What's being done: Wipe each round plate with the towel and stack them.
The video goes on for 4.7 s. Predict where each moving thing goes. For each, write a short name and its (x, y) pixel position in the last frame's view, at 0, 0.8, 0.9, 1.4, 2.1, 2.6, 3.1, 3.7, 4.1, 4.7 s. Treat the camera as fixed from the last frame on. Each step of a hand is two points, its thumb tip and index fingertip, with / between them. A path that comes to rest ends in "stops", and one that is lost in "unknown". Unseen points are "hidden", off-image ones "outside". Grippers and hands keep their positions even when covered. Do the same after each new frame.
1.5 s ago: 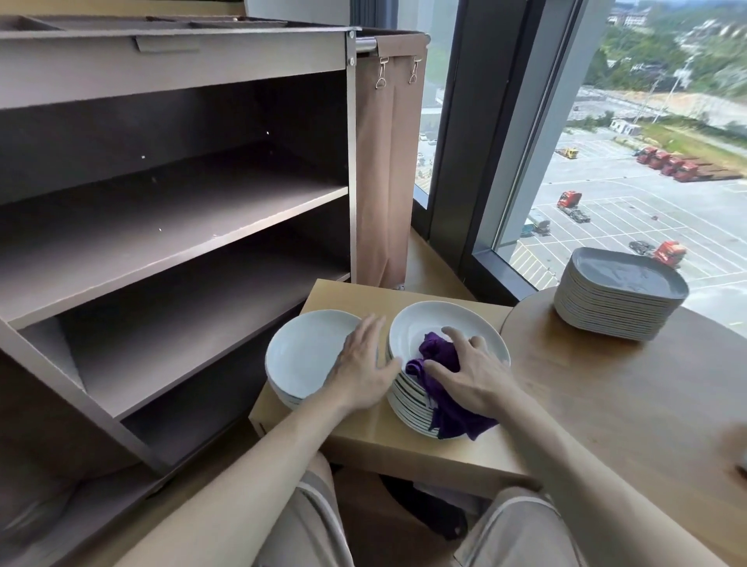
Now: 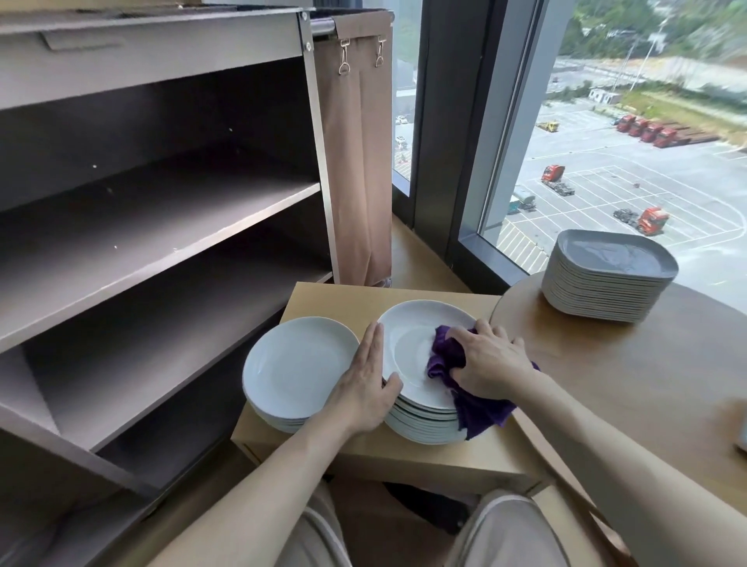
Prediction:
purple towel: (467, 383) (427, 360) (445, 352) (474, 371) (439, 370) (506, 362) (469, 395) (448, 360) (499, 353) (456, 389)
right hand: (451, 365)/(447, 334) (396, 346)/(397, 311) (401, 339)/(405, 304) (443, 362)/(436, 334) (396, 357)/(388, 326) (462, 357)/(452, 333) (439, 378)/(432, 369) (388, 343)/(392, 329) (445, 330)/(451, 323) (408, 373)/(415, 363)

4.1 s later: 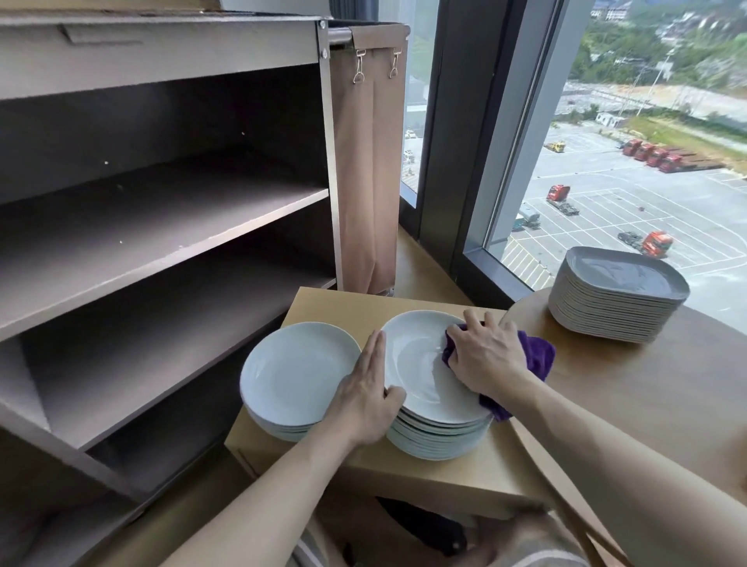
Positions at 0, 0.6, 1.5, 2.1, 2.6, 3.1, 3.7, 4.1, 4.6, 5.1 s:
purple towel: (504, 368) (459, 403) (483, 382) (468, 409) (468, 407) (467, 417) (459, 417) (456, 416) (444, 393) (442, 410)
round white plate: (440, 366) (440, 366) (440, 366) (440, 366) (440, 366) (440, 366) (438, 361) (430, 362) (355, 349) (298, 364)
left hand: (398, 382)/(383, 328) (390, 382)/(381, 330) (397, 384)/(385, 329) (402, 370)/(372, 335) (392, 356)/(364, 359) (378, 354)/(367, 362) (376, 344)/(368, 348) (372, 339)/(369, 330) (290, 345)/(300, 328) (241, 386)/(240, 372)
right hand: (449, 342)/(455, 335) (410, 384)/(418, 374) (439, 346)/(448, 335) (428, 386)/(444, 357) (428, 385)/(446, 360) (423, 399)/(442, 366) (421, 396)/(441, 368) (425, 390)/(447, 369) (422, 361)/(445, 338) (420, 377)/(441, 359)

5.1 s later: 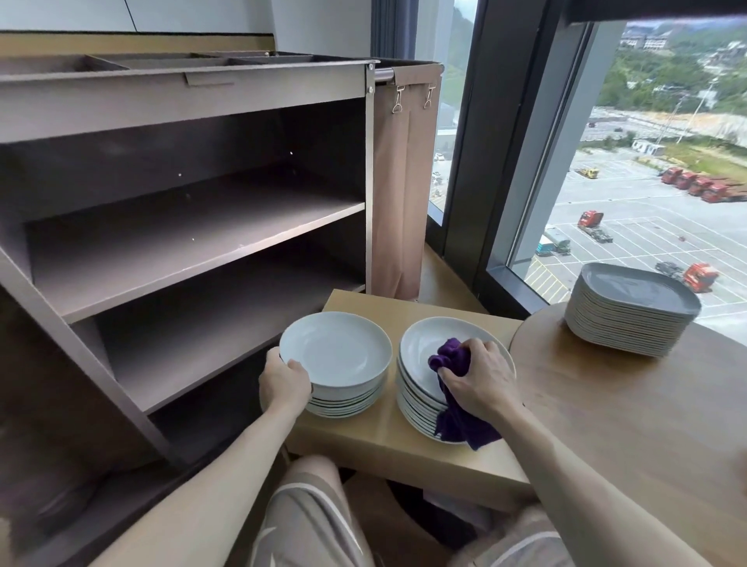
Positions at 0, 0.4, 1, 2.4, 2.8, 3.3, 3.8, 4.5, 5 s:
purple towel: (460, 395) (460, 397) (460, 404) (501, 368) (491, 411) (455, 391) (488, 370) (468, 403) (449, 373)
left hand: (288, 361)/(286, 351) (292, 368)/(288, 358) (323, 358)/(281, 331) (418, 369)/(405, 328) (419, 372)/(405, 328) (418, 372)/(407, 326) (414, 371)/(405, 327) stops
right hand: (441, 364)/(461, 351) (439, 366)/(457, 359) (429, 378)/(447, 363) (458, 340)/(467, 337) (453, 386)/(459, 374) (412, 356)/(424, 346) (444, 332)/(458, 328) (427, 357)/(440, 368) (412, 342)/(423, 342)

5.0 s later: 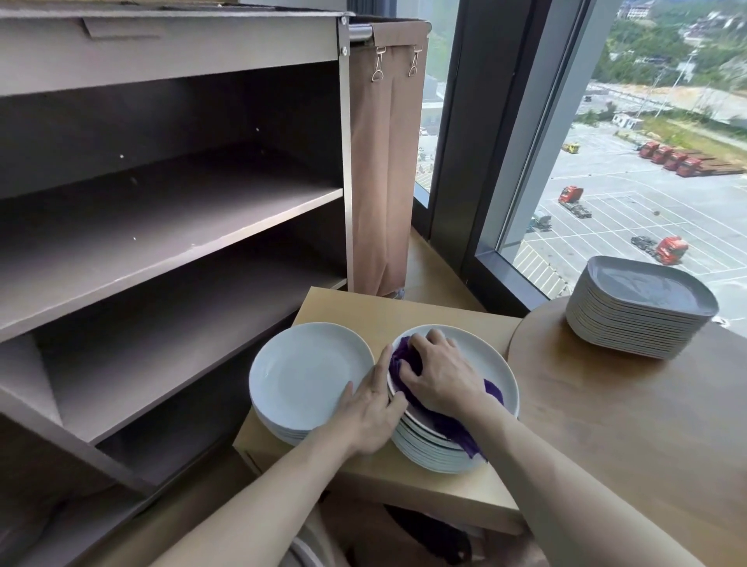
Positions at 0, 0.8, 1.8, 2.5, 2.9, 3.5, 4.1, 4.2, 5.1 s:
purple towel: (444, 395) (488, 422) (463, 382) (482, 420) (453, 404) (476, 387) (470, 424) (469, 421) (463, 414)
right hand: (400, 359)/(412, 357) (444, 396)/(448, 377) (416, 343)/(431, 330) (440, 391)/(454, 377) (406, 375)/(418, 367) (434, 342)/(449, 331) (424, 402)/(448, 366) (427, 400)/(448, 368) (416, 394)/(444, 364)

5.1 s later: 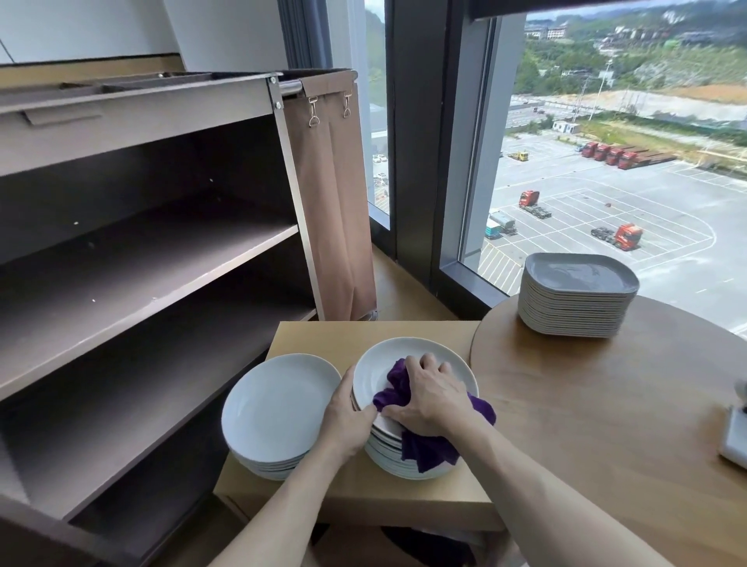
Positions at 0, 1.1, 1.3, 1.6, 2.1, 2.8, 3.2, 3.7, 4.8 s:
purple towel: (430, 419) (429, 415) (427, 420) (417, 425) (416, 434) (415, 439) (442, 442) (462, 418) (457, 435)
round white plate: (414, 388) (407, 383) (369, 383) (303, 381) (276, 409) (282, 406) stops
left hand: (371, 405)/(364, 362) (345, 385)/(351, 333) (312, 392)/(325, 339) (251, 414)/(256, 371) (228, 448)/(232, 403) (250, 432)/(206, 402) (365, 409)/(349, 371) (377, 411)/(355, 367) (378, 414)/(355, 368)
right hand: (383, 407)/(407, 374) (391, 389)/(414, 374) (394, 388)/(416, 365) (386, 394)/(410, 376) (384, 405)/(409, 389) (381, 415)/(400, 393) (400, 420)/(413, 399) (422, 396)/(431, 378) (421, 415)/(416, 402)

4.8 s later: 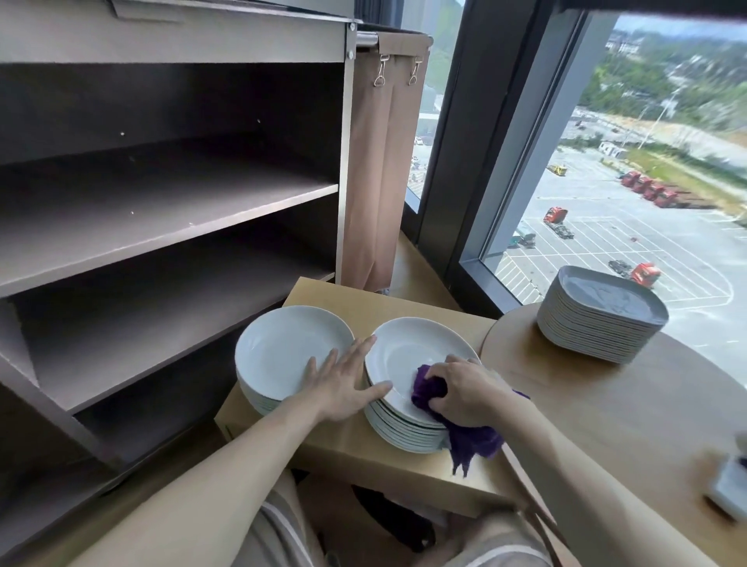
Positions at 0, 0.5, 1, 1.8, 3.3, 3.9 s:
purple towel: (460, 419) (474, 379) (426, 372) (464, 405) (462, 405) (428, 375)
right hand: (429, 393)/(425, 380) (433, 360)/(439, 343) (397, 339)/(394, 343) (430, 375)/(442, 361) (448, 372)/(450, 366) (400, 353)/(408, 337)

